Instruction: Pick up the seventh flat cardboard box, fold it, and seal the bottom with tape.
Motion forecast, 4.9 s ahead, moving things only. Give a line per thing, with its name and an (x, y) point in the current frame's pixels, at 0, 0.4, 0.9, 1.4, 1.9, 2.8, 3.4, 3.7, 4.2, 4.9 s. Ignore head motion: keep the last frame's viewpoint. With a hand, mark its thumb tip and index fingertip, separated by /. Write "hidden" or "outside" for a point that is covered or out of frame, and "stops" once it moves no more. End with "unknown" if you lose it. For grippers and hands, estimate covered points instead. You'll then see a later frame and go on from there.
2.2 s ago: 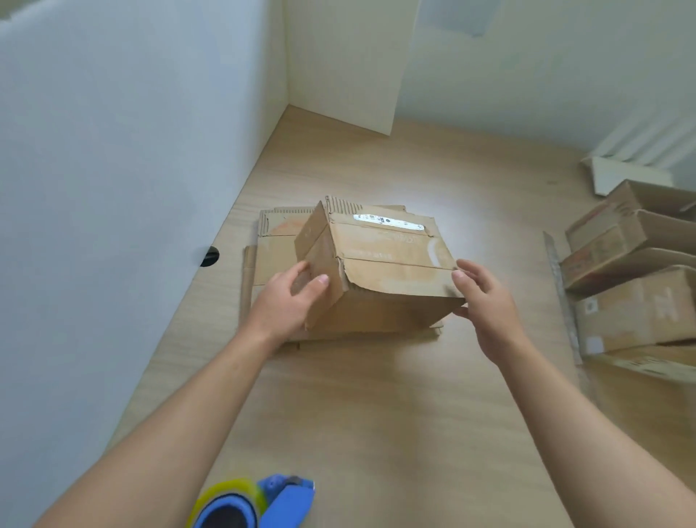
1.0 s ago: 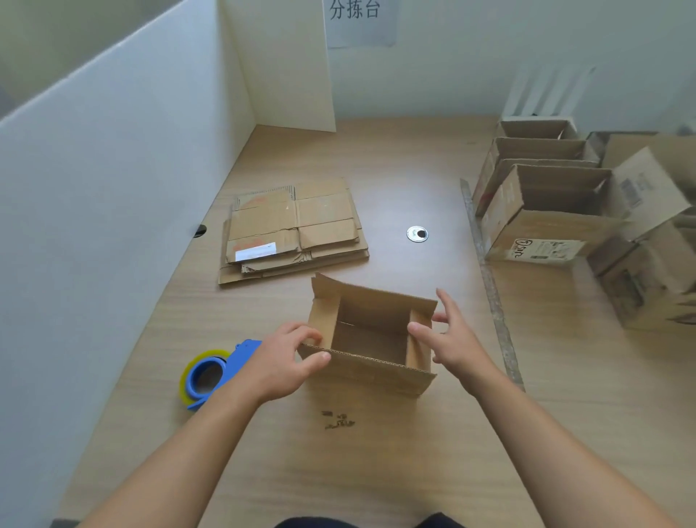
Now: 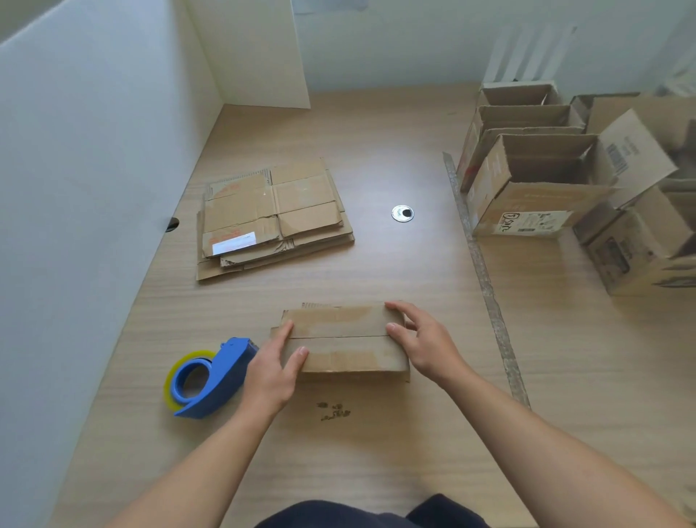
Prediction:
small brown cardboard box: (344, 341) (329, 348) (333, 350) (334, 348) (331, 348) (358, 342) stops
blue tape dispenser with yellowish roll: (211, 378) (211, 378) (211, 378) (211, 371) (214, 362) (304, 345) stops
left hand: (304, 346)/(290, 317) (298, 358)/(282, 326) (299, 360)/(283, 334) (221, 378)/(205, 340) (223, 365)/(205, 327) (297, 372)/(320, 334) (298, 384)/(327, 336) (306, 374)/(331, 331) stops
right hand: (387, 325)/(384, 303) (378, 342)/(375, 317) (329, 368)/(325, 341) (333, 362)/(332, 344) (332, 357)/(327, 336) (353, 339)/(350, 344) (415, 339)/(415, 350) (408, 326)/(411, 338) (403, 338)/(407, 346) (396, 339)/(403, 339)

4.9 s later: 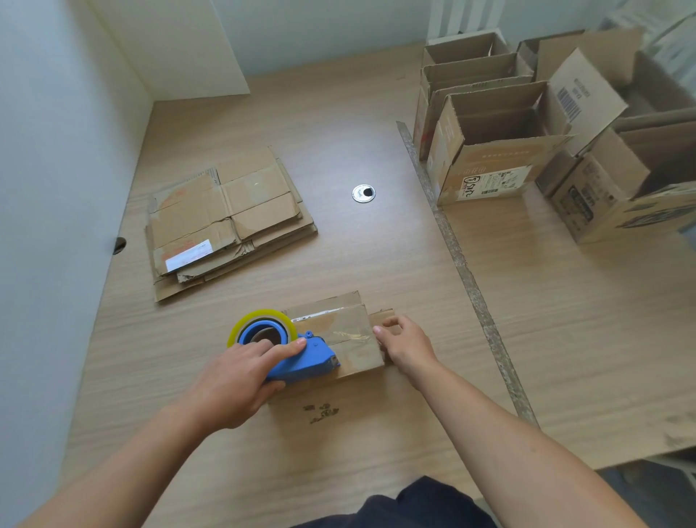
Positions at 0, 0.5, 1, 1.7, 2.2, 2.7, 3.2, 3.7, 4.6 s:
small brown cardboard box: (335, 340) (331, 341) (333, 342) (322, 347) (316, 351) (314, 351) (303, 355) (290, 358) (274, 360)
blue tape dispenser with yellowish roll: (284, 349) (283, 349) (289, 354) (260, 362) (232, 368) (227, 375) (199, 381) (197, 385) (149, 402)
left hand: (282, 385)/(301, 334) (285, 378)/(306, 331) (273, 354)/(308, 315) (264, 355)/(293, 322) (239, 359)/(274, 339) (232, 367)/(268, 347) (206, 373)/(242, 357) (205, 375)/(242, 356) (156, 394)/(197, 371)
right hand: (374, 327)/(382, 325) (361, 328)/(373, 333) (358, 330)/(373, 332) (343, 331)/(364, 320) (341, 335)/(361, 322) (324, 338)/(360, 311) (324, 341)/(358, 312) (298, 350)/(345, 292) (268, 361)/(309, 304)

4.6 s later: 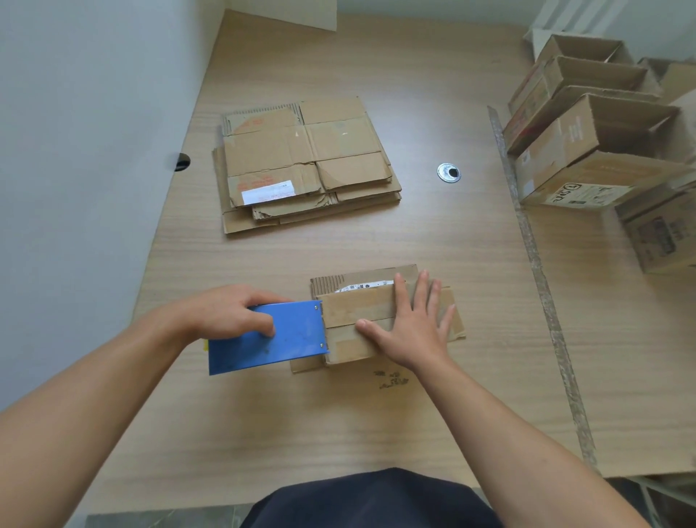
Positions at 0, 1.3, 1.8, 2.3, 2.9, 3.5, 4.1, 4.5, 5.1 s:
small brown cardboard box: (375, 321) (373, 315) (375, 316) (383, 321) (386, 318) (389, 305) (386, 288) (375, 293) (380, 290)
blue tape dispenser with yellowish roll: (268, 337) (269, 338) (270, 344) (249, 335) (253, 343) (254, 346) (272, 335) (287, 317) (324, 318)
left hand: (270, 330)/(304, 316) (283, 328)/(284, 328) (272, 328)/(279, 318) (245, 331)/(252, 288) (243, 335)/(246, 295) (248, 339)/(250, 296) (273, 333)/(273, 286) (290, 333)/(299, 280) (325, 343)/(344, 302)
right hand: (358, 320)/(402, 272) (358, 314)/(394, 277) (373, 318)/(399, 276) (316, 339)/(339, 310) (323, 323)/(345, 307) (344, 352)/(348, 314) (382, 344)/(368, 305) (382, 351)/(362, 309) (372, 307)/(368, 309)

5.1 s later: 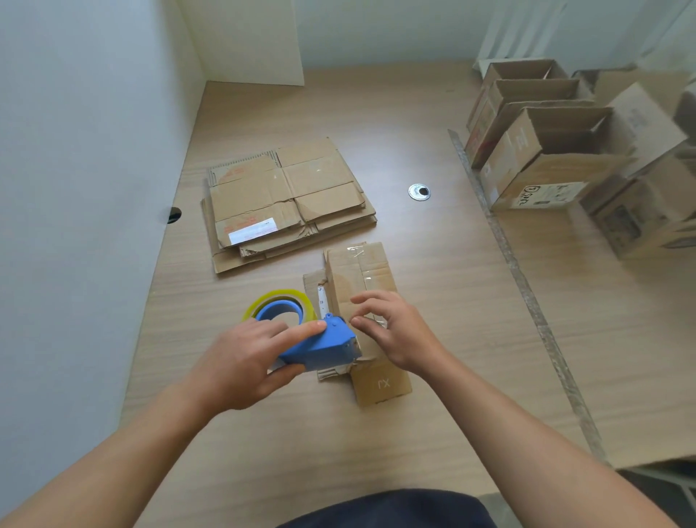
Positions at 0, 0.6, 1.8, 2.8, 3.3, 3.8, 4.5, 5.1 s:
blue tape dispenser with yellowish roll: (304, 334) (308, 368) (307, 368) (307, 369) (309, 369) (307, 371) (303, 366) (269, 365)
left hand: (307, 358)/(322, 318) (318, 363)/(343, 334) (331, 358)/(343, 347) (330, 359)/(343, 343) (329, 358)/(345, 344) (321, 363)/(341, 343) (311, 358)/(334, 335) (279, 355)/(297, 336)
right hand: (352, 321)/(349, 324) (424, 333)/(430, 351) (409, 339)/(420, 352) (402, 351)/(404, 363) (404, 345)/(392, 306) (378, 368)/(366, 321) (364, 357)/(364, 318) (363, 352)/(360, 313)

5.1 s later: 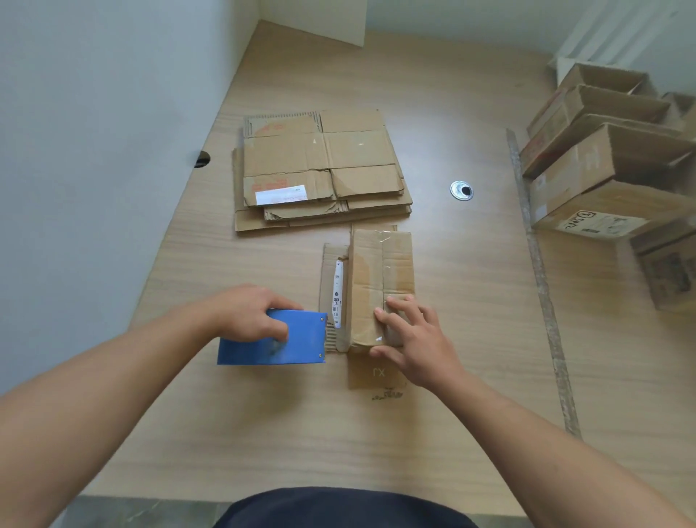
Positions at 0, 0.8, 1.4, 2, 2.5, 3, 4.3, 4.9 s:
small brown cardboard box: (377, 292) (375, 300) (377, 298) (387, 299) (400, 312) (428, 333) (417, 332) (407, 337)
blue tape dispenser with yellowish roll: (273, 337) (300, 317) (253, 330) stops
left hand: (288, 334)/(309, 316) (305, 315)/(312, 281) (297, 358)/(291, 307) (358, 332)/(349, 316) (359, 347)/(360, 338) (389, 313)/(375, 277) (383, 359)/(365, 326) (376, 346)/(365, 315)
right hand: (371, 347)/(376, 306) (364, 347)/(376, 314) (399, 346)/(412, 333) (403, 350)/(395, 348) (401, 346)/(406, 332) (453, 352)/(451, 327) (413, 344)/(402, 315) (405, 391)/(388, 334)

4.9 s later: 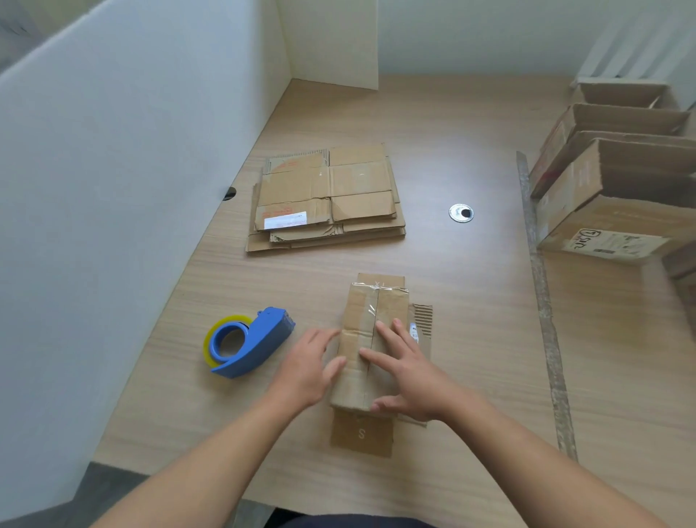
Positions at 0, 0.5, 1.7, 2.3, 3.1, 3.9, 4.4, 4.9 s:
small brown cardboard box: (372, 348) (370, 347) (363, 324) (355, 327) stops
blue tape dispenser with yellowish roll: (248, 343) (248, 343) (252, 329) (253, 332) (271, 351) (274, 365) (287, 377) (287, 375)
left hand: (344, 356)/(339, 327) (365, 294)/(363, 284) (277, 336)/(273, 305) (268, 350)/(260, 312) (244, 384)/(264, 341) (237, 399)/(268, 368) (243, 415)/(270, 367) (239, 413)/(271, 365)
right hand: (369, 402)/(360, 346) (370, 390)/(359, 351) (360, 353)/(357, 322) (325, 374)/(331, 346) (315, 355)/(313, 321) (323, 370)/(316, 377) (312, 367)/(326, 380) (318, 370)/(315, 369)

